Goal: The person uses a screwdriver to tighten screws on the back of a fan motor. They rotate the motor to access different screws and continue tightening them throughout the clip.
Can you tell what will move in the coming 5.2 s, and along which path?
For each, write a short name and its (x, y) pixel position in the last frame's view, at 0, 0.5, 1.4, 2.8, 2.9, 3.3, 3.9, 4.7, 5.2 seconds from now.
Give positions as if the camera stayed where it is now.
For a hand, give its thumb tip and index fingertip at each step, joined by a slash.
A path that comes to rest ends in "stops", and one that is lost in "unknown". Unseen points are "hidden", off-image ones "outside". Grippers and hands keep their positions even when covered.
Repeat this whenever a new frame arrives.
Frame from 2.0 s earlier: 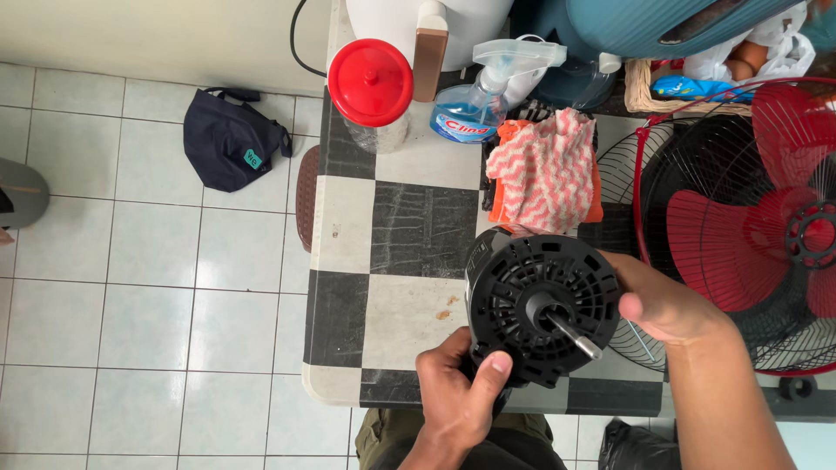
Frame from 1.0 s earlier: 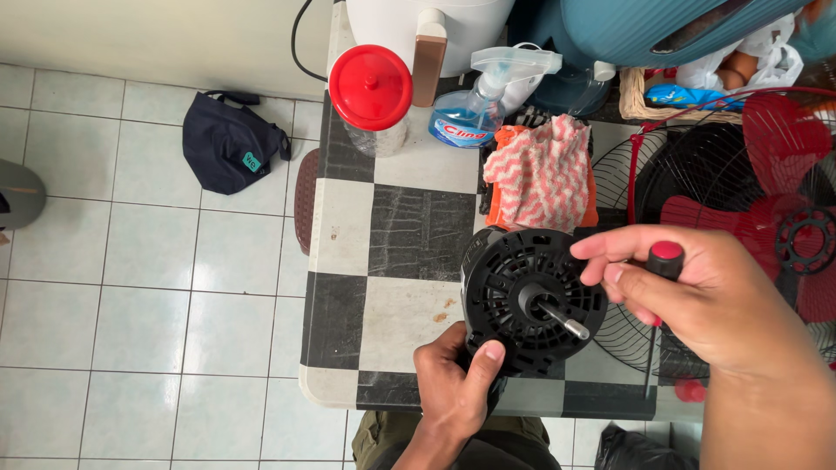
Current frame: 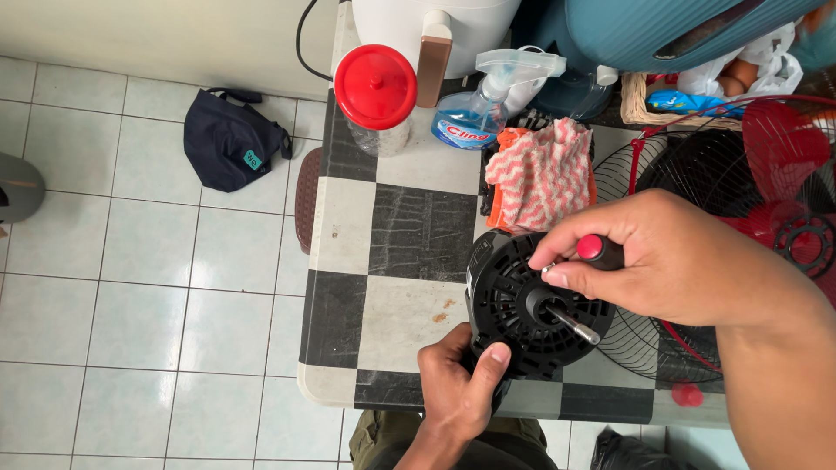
red and black screwdriver: (604, 256) (564, 264) (638, 202) (638, 197) (636, 199) (657, 192) (720, 298) (670, 306) (670, 309)
small silver screw: (546, 270) hidden hidden hidden hidden (511, 281) stops
right hand: (553, 285)/(536, 265) (534, 294)/(526, 274) (526, 306)/(519, 291) (523, 300)/(525, 283) (522, 300)/(522, 284) (614, 234)/(608, 216) (761, 305)/(766, 286) (743, 334)/(774, 294) (738, 344)/(775, 300)

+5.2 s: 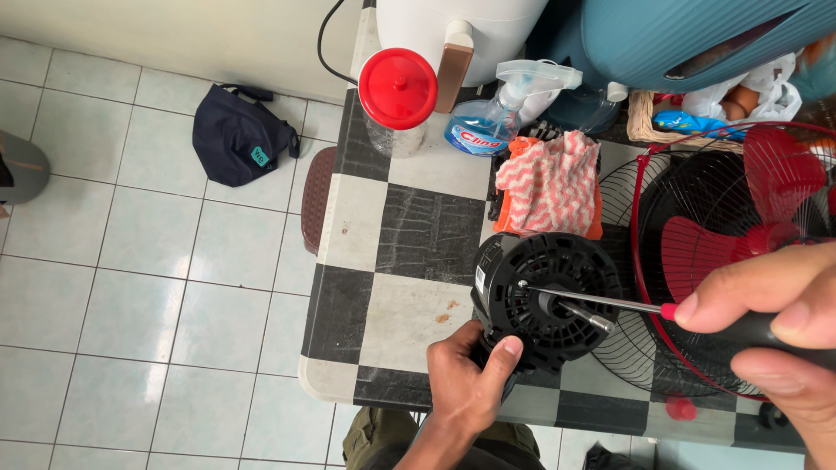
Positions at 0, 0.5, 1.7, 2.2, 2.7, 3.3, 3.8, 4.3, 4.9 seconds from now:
black fan motor: (547, 303) (546, 303) (549, 302) (544, 299) (545, 298) (547, 297) (545, 297) (540, 290) (496, 241)
red and black screwdriver: (679, 312) (679, 313) (680, 308) (645, 309) (631, 277) (662, 264) (657, 288) (689, 290) (666, 198)
small silver screw: (522, 283) (523, 284) (524, 283) (520, 280) (522, 280) (522, 280) (522, 279) (521, 274) (483, 223)
left hand: (516, 339)/(507, 345) (516, 340)/(507, 344) (519, 337)/(508, 340) (517, 336)/(506, 339) (518, 335)/(507, 342) (520, 336)/(508, 343) (522, 338)/(509, 342) (520, 332)/(507, 338) (489, 283)/(467, 309)
right hand: (745, 347)/(781, 306) (752, 350)/(787, 306) (728, 354)/(758, 292) (733, 365)/(739, 321) (694, 319)/(710, 238) (747, 310)/(774, 231) (729, 310)/(730, 262) (735, 296)/(762, 239) (754, 219)/(780, 161)

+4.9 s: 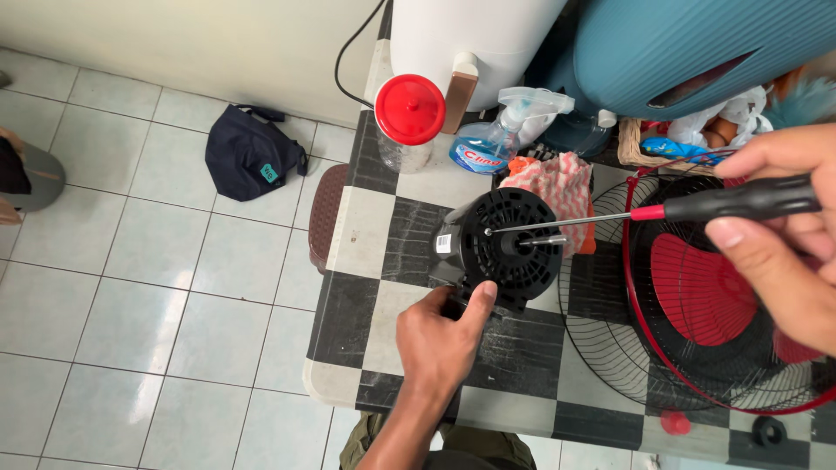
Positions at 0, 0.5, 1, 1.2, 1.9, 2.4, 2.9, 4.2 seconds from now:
black fan motor: (499, 248) (481, 244) stops
red and black screwdriver: (656, 211) (656, 209) (656, 222) (654, 217) (656, 222) stops
left hand: (492, 286)/(470, 313) (490, 283)/(455, 304) (491, 280)/(455, 302) (493, 282)/(453, 305) (491, 285)/(452, 296) (490, 287)/(454, 296) (489, 287)/(450, 292) (491, 287)/(456, 295)
right hand: (734, 231)/(755, 180) (728, 220)/(742, 187) (705, 229)/(713, 216) (721, 235)/(733, 198) (730, 228)/(747, 198) (730, 225)/(738, 223) (723, 238)/(722, 211) (725, 219)/(735, 206)

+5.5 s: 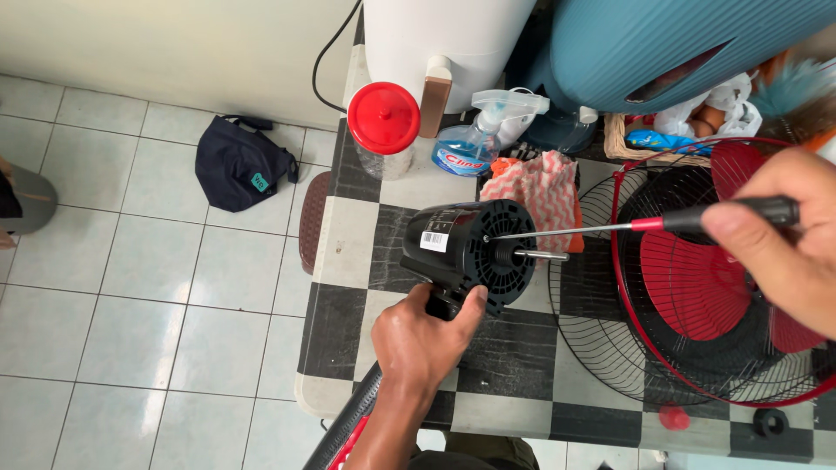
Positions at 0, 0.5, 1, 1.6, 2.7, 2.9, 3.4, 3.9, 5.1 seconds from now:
black fan motor: (470, 252) (470, 252) (469, 255) (473, 256) (529, 280) (536, 279) (526, 275) stops
red and black screwdriver: (645, 223) (646, 218) (640, 225) (651, 226) (693, 313) (721, 301) (733, 316) (698, 307) (699, 303)
small silver screw: (486, 239) (487, 239) (485, 240) (488, 243) (500, 261) (507, 260) (503, 257) (511, 261) (518, 260)
left hand: (481, 293)/(443, 301) (479, 292)/(442, 304) (478, 294)/(439, 302) (480, 298)/(446, 310) (498, 325)/(491, 322) (503, 326)/(493, 324) stops
right hand: (715, 219)/(734, 216) (724, 223)/(741, 179) (709, 215)/(728, 197) (726, 243)/(743, 208) (787, 340)/(749, 308) (770, 313)/(734, 286) (763, 346)/(737, 295) (767, 360)/(760, 307) (783, 334)/(760, 284)

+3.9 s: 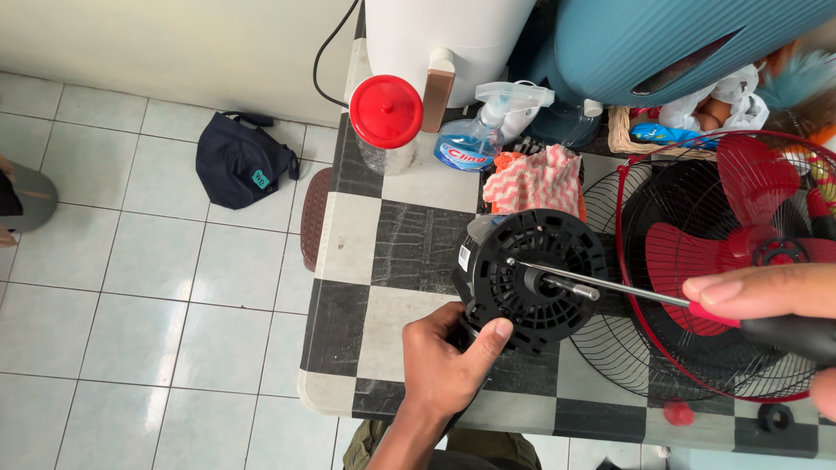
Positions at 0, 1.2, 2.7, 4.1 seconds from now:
left hand: (507, 323)/(490, 322) (503, 320)/(488, 323) (481, 315)/(484, 340) (465, 301)/(474, 340)
right hand: (769, 361)/(762, 308) (783, 334)/(761, 284) (795, 299)/(754, 275) (805, 304)/(759, 291)

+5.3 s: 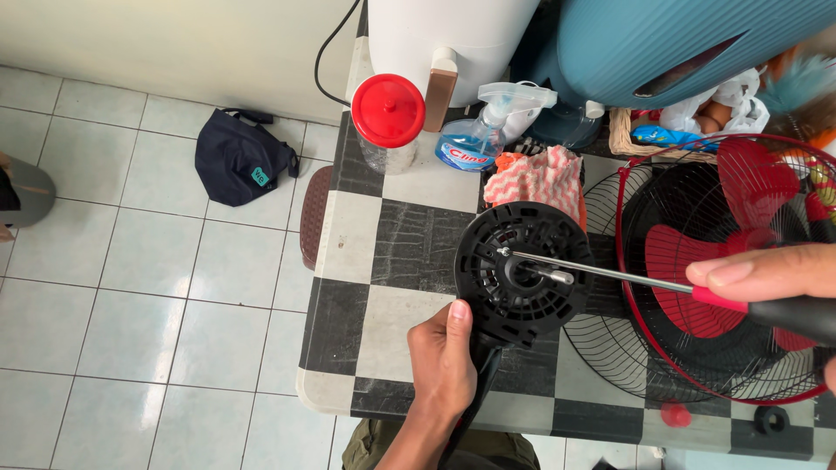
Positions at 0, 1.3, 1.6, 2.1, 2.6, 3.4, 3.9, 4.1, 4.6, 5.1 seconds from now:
black fan motor: (524, 272) (519, 261) (511, 253) (518, 257) stops
red and black screwdriver: (699, 292) (667, 283) (666, 271) (683, 271) (680, 272) (666, 270) (657, 266) (653, 265) (629, 256) (587, 239)
left hand: (459, 300)/(480, 337) (468, 290)/(471, 326) (463, 283)/(462, 326) (469, 286)/(468, 327) stops
right hand: (801, 369)/(722, 286) (745, 318)/(755, 269) (729, 300)/(761, 240) (756, 301)/(774, 242) (764, 303)/(774, 248) (743, 296)/(758, 235) (706, 287)/(744, 233) (685, 287)/(735, 230) (642, 257)/(675, 177) (590, 243)/(594, 170)

